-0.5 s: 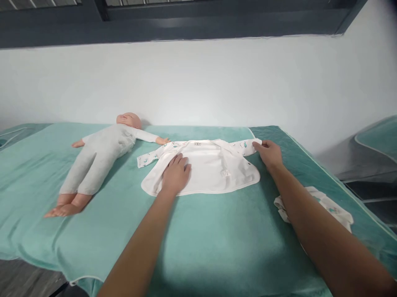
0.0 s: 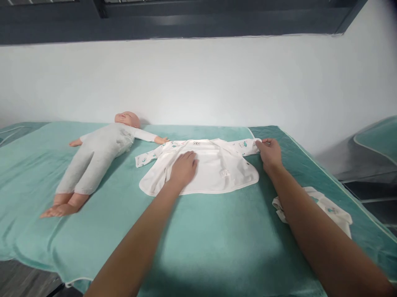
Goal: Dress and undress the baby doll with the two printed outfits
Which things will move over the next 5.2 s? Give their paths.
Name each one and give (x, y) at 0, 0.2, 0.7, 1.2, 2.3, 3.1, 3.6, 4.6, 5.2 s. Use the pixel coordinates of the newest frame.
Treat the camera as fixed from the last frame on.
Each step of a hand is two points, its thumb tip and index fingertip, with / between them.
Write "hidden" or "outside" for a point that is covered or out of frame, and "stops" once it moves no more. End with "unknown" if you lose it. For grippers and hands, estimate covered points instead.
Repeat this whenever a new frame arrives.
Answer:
white printed baby shirt: (202, 167) (202, 169) (202, 167) (192, 166) stops
left hand: (196, 160)/(197, 154) (208, 152)/(209, 150) (214, 146)/(215, 143) (217, 165)/(217, 157) (219, 173)/(228, 168) (224, 168)/(215, 154) (232, 174)/(233, 168) (233, 179)/(233, 182) (235, 180)/(224, 192)
right hand: (256, 142)/(262, 141) (253, 146)/(258, 138) (253, 148)/(257, 137) (233, 154)/(233, 157) (229, 154)/(228, 154) (223, 158)/(221, 147) (223, 156)/(224, 148) (229, 164)/(224, 150) (232, 160)/(226, 156)

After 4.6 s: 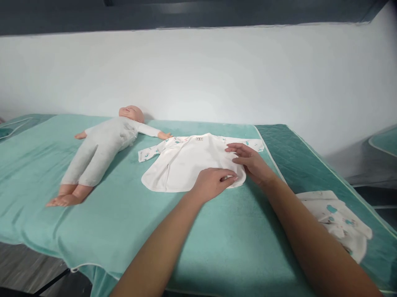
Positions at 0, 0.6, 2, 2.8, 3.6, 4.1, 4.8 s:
baby doll with white cloth body: (109, 136) (109, 136) (109, 136) (109, 136) (110, 140) (162, 138) (192, 157)
white printed baby shirt: (195, 163) (194, 163) (188, 169) (183, 171) stops
left hand: (237, 178)/(236, 181) (238, 179)/(226, 191) (180, 160)/(182, 154) (150, 193)/(156, 179) (90, 137)/(104, 151) (133, 140)/(155, 143) (171, 142)/(176, 154)
right hand: (234, 162)/(229, 148) (236, 159)/(230, 154) (189, 154)/(195, 145) (194, 197)/(202, 176) (119, 120)/(130, 122) (168, 100)/(179, 103) (183, 125)/(180, 116)

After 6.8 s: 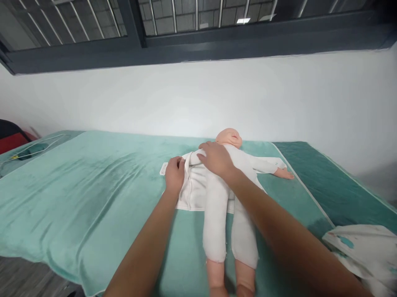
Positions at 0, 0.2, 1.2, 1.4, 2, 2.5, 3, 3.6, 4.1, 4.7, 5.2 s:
baby doll with white cloth body: (227, 181) (227, 176) (228, 171) (229, 172) (224, 175) (221, 176) (223, 176) (222, 176) (222, 175) (219, 176) (218, 179)
white printed baby shirt: (195, 186) (195, 187) (195, 189) (197, 189) (194, 190) (195, 184) (206, 189) (208, 180) (214, 178) (250, 193) (242, 191)
left hand: (183, 159)/(184, 159) (190, 163)/(184, 157) (192, 162)/(193, 162) (192, 162)/(194, 163) (197, 150)/(199, 152) (201, 156)/(199, 153) (215, 166)/(215, 171) (213, 150)/(209, 149) (223, 142)/(226, 143) (249, 152)/(253, 146) (244, 151)/(250, 146)
right hand: (202, 153)/(201, 150) (237, 152)/(237, 149) (248, 154)/(246, 152) (243, 153)/(242, 149) (239, 159)/(242, 144) (235, 161)/(236, 149) (234, 163)/(237, 149) (233, 161)/(237, 149) (234, 162)/(236, 149) (236, 162)/(231, 148) (238, 170)/(244, 166)

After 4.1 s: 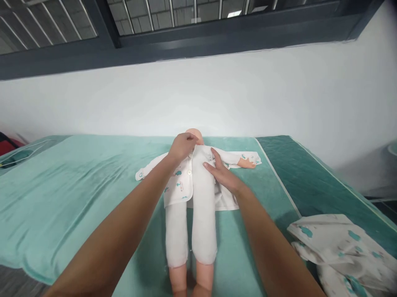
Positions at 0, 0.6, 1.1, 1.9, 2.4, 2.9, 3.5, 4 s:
baby doll with white cloth body: (196, 176) (192, 177) (192, 179) (193, 181) (192, 182) (195, 187) (191, 191) (191, 191)
white printed baby shirt: (181, 180) (217, 192) (219, 189) (221, 184) (231, 177) (228, 179) (200, 176) (186, 178)
left hand: (196, 143)/(199, 144) (221, 152)/(226, 146) (218, 150)/(223, 146) (223, 151)/(226, 148) (212, 152)/(218, 153) (214, 157)/(217, 151) (199, 143)/(201, 142) (181, 156)/(186, 151)
right hand: (204, 163)/(212, 149) (203, 163)/(202, 149) (216, 168)/(223, 165) (223, 154)/(221, 156) (262, 138)/(234, 147) (251, 141)/(245, 141) (212, 166)/(206, 148) (194, 183)/(187, 174)

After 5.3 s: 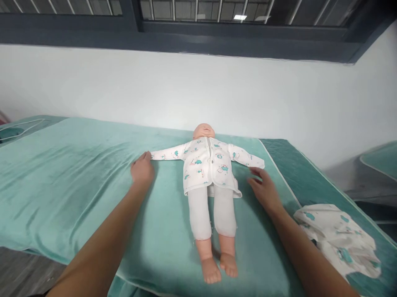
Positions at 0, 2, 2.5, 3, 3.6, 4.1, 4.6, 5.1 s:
baby doll with white cloth body: (210, 181) (210, 181) (210, 181) (210, 181) (210, 181) (211, 174) (214, 169) (214, 169)
left hand: (146, 164)/(150, 153) (143, 165)/(146, 154) (143, 165)/(145, 154) (144, 164)/(144, 154) (175, 162)/(177, 164) (193, 154)/(195, 152) (169, 149)/(180, 149) unknown

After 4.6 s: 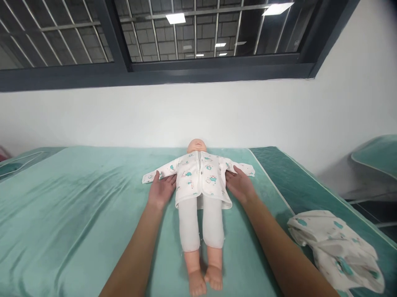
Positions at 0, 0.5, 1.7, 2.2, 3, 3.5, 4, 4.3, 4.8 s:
white printed baby shirt: (200, 176) (200, 176) (227, 181) (229, 182) (232, 186) (232, 186) (232, 186) (232, 186) hidden
white printed baby pants: (336, 246) (336, 246) (336, 246) (336, 246) (336, 246) (301, 226) (198, 235) (193, 227) (191, 265)
right hand: (231, 166)/(227, 165) (253, 178)/(252, 173) (250, 191)/(245, 198) (249, 191)/(245, 193) (292, 247)/(289, 232) (314, 233)/(310, 229) (202, 228)/(202, 213) (212, 197)/(227, 214) unknown

